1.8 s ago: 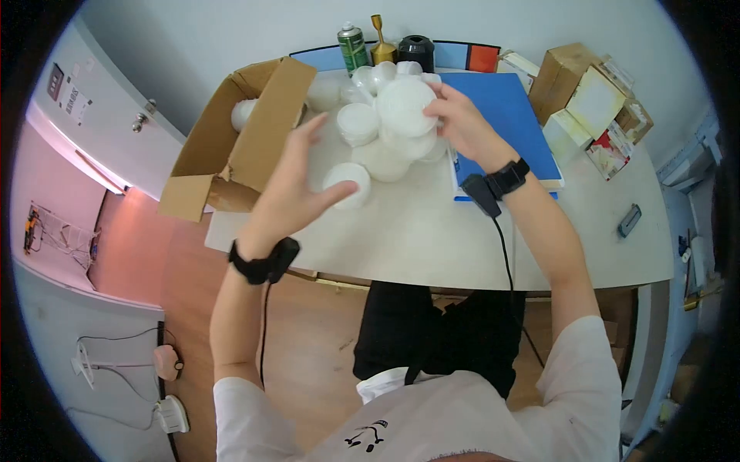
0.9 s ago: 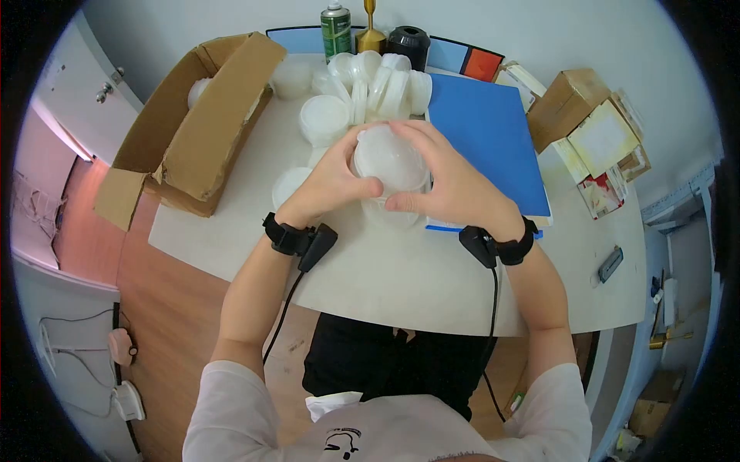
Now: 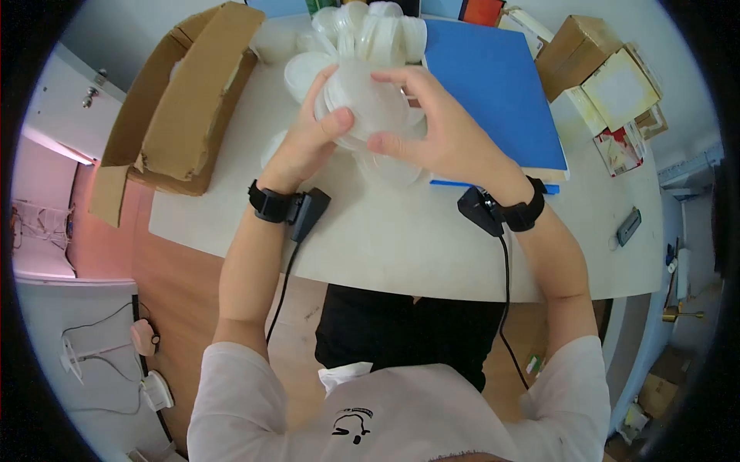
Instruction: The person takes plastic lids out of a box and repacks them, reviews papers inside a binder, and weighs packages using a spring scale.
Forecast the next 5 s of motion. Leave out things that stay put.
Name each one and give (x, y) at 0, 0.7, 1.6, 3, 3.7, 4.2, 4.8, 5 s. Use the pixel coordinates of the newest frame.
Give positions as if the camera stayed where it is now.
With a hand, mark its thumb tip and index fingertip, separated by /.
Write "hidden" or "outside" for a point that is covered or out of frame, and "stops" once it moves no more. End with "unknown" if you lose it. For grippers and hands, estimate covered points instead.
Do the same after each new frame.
stack of white plastic lids: (363, 103) (363, 88) (348, 148) (374, 127) (423, 77) (406, 187) (392, 236) (392, 236)
left hand: (345, 110)/(350, 66) (309, 72)/(348, 68) (346, 83)/(363, 73) (365, 134)/(351, 75) (299, 77)/(333, 58) (362, 142)/(353, 72) (239, 184)/(234, 176) (234, 181)/(232, 180)
right hand: (373, 148)/(377, 74) (387, 102)/(396, 45) (372, 161)/(381, 61) (370, 163)/(373, 67) (376, 100)/(415, 38) (403, 217)/(378, 118) (418, 268)/(403, 193) (445, 270)/(442, 207)

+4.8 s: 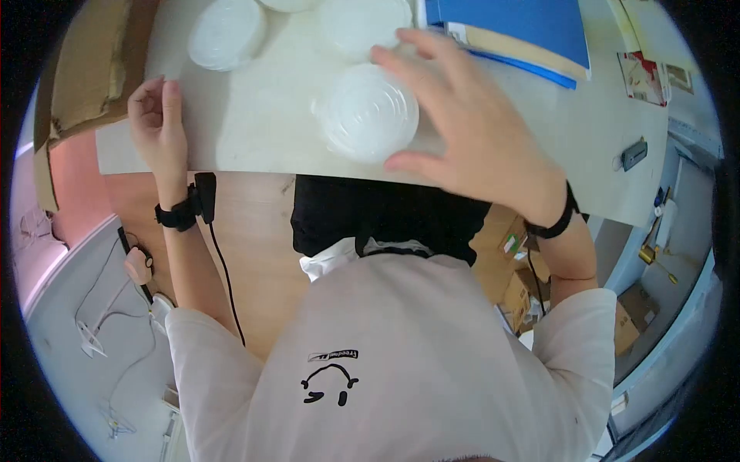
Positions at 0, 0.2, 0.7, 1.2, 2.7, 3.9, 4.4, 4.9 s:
stack of white plastic lids: (367, 113) (367, 113) (367, 113) (367, 113) (363, 113) (352, 105) (348, 100) (348, 100)
short stack of white plastic lids: (227, 32) (227, 32) (227, 32) (227, 32) (227, 32) (227, 32) (235, 29) (159, 59)
left hand: (169, 85)/(163, 78) (163, 83)/(161, 83) (168, 84)/(170, 90) (176, 86)/(170, 78) (255, 148)/(205, 88) (350, 158)/(331, 56) (257, 61)/outside (87, 85)/(169, 16)
right hand: (403, 157)/(382, 59) (438, 160)/(438, 79) (446, 139)/(443, 85) (445, 81)/(438, 34) (379, 168)/(373, 100) (365, 166)/(396, 95) (379, 144)/(414, 81) (369, 122)/(428, 49)

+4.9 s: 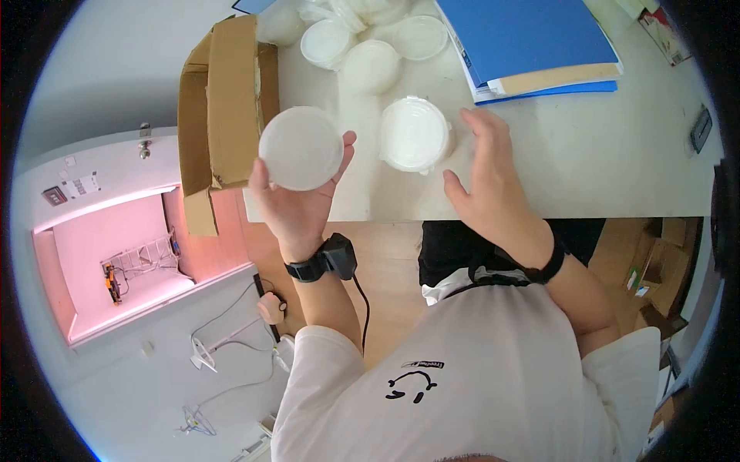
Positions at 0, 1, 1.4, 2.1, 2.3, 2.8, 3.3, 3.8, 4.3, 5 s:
stack of white plastic lids: (415, 134) (411, 136) (417, 132) (410, 119) (410, 119) (410, 119) (414, 120) (403, 111) (392, 102) (386, 88)
short stack of white plastic lids: (302, 148) (409, 129) (416, 126) hidden hidden hidden hidden hidden hidden hidden
short stack of off-white plastic lids: (371, 67) (371, 67) (371, 67) (371, 67) (374, 63) (326, 75) (404, 117) (400, 110) (392, 97) hidden
translucent plastic lid: (420, 38) (420, 38) (420, 38) (420, 38) (420, 38) (420, 38) (420, 38) (409, 39) (406, 22) (386, 85)
left hand: (259, 161)/(299, 120) (439, 176)/(377, 100) (444, 168)/(382, 98) (368, 90)/(347, 50) (397, 93)/(378, 51) (343, 103)/(322, 68) (424, 162)/(395, 108) (422, 154)/(393, 100) (419, 140)/(337, 68) (420, 136)/(356, 55)
right hand: (447, 174)/(464, 114) (434, 175)/(432, 111) (447, 166)/(442, 104) (437, 68)/(429, 43) (428, 67)/(423, 48) (429, 66)/(420, 34) (439, 47)/(432, 17) (420, 62)/(407, 15) (404, 32)/outside (403, 132)/(400, 90)

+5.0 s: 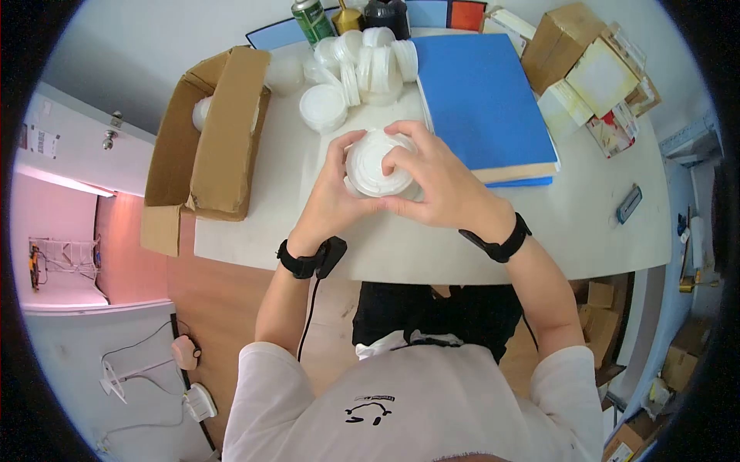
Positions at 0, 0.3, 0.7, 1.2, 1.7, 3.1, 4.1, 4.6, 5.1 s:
short stack of white plastic lids: (324, 107) (324, 107) (330, 102) (296, 105) (354, 97) (343, 117) (368, 151) hidden hidden
left hand: (397, 207)/(361, 129) (345, 172)/(336, 105) (343, 131)/(322, 83) (300, 104)/(292, 89) (337, 97)/(349, 71) (305, 117)/(331, 94) (401, 188)/(351, 121) (398, 175)/(361, 130) (403, 179)/(361, 129)
right hand: (389, 201)/(397, 168) (400, 193)/(405, 156) (391, 195)/(395, 152) (420, 148)/(425, 96) (378, 148)/(385, 45) (368, 183)/(357, 93) (394, 193)/(374, 145) (412, 131)/(387, 82) (384, 91)/(365, 58)

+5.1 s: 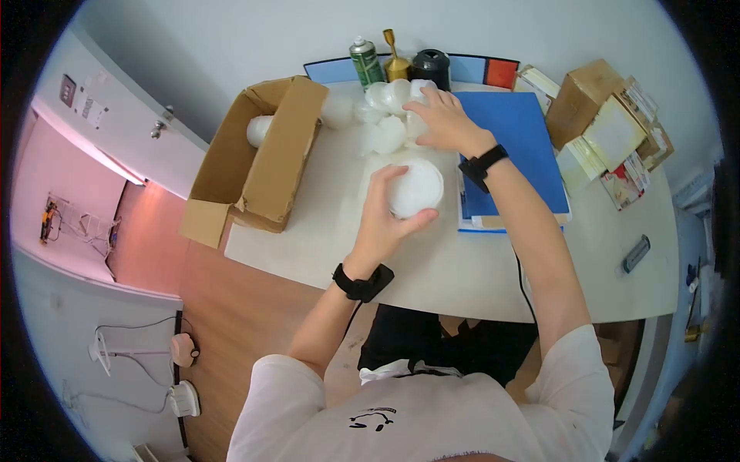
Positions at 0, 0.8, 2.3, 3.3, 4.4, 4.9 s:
stack of white plastic lids: (414, 188) (419, 194) (442, 194) (437, 195) (268, 135) (212, 140)
left hand: (432, 214)/(402, 168) (439, 228)/(405, 168) (449, 219)/(440, 163) (376, 181)/(404, 205) (196, 145)/(222, 128) (188, 116)/(198, 127)
right hand: (423, 138)/(410, 107) (409, 154)/(391, 128) (491, 191)/(481, 157) (461, 225)/(459, 184) (333, 187)/(339, 129) (238, 161)/(248, 122)

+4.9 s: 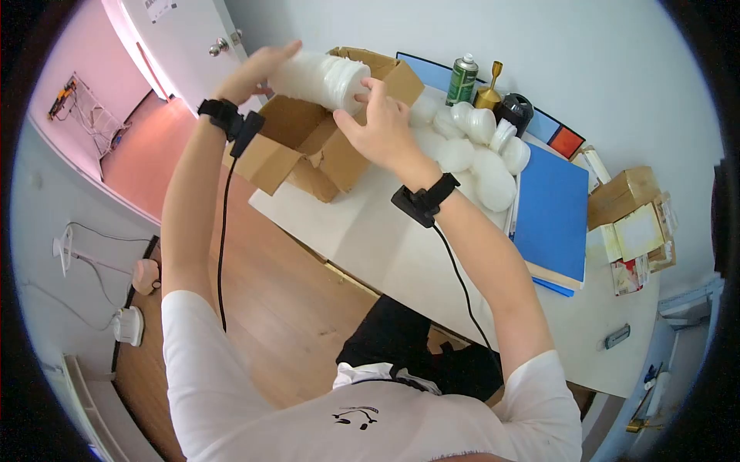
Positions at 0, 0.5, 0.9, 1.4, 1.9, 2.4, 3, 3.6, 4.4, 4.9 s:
stack of white plastic lids: (321, 80) (320, 102) (319, 129) (334, 118) (337, 114) stops
small stack of translucent plastic lids: (496, 189) (496, 189) (496, 189) (496, 189) (496, 189) (496, 189) (498, 168) (476, 178) (483, 186) (484, 187)
open cardboard box: (330, 133) (330, 133) (340, 118) (350, 118) stops
left hand: (302, 42)/(294, 59) (316, 78)/(301, 82) (321, 120)/(308, 119) (352, 121)/(329, 111) (346, 118)/(332, 115) (412, 72)/(405, 52) (460, 160)/(462, 157) (475, 169)/(480, 163) (480, 177)/(485, 169) unknown
right hand: (341, 114)/(366, 82) (332, 120)/(345, 107) (337, 144)/(351, 128) (438, 266)/(432, 233) (561, 164)/(560, 151) (528, 174)/(536, 152) (491, 187)/(508, 159) (475, 198)/(481, 154) (488, 192)/(495, 159) (494, 187)/(502, 156)

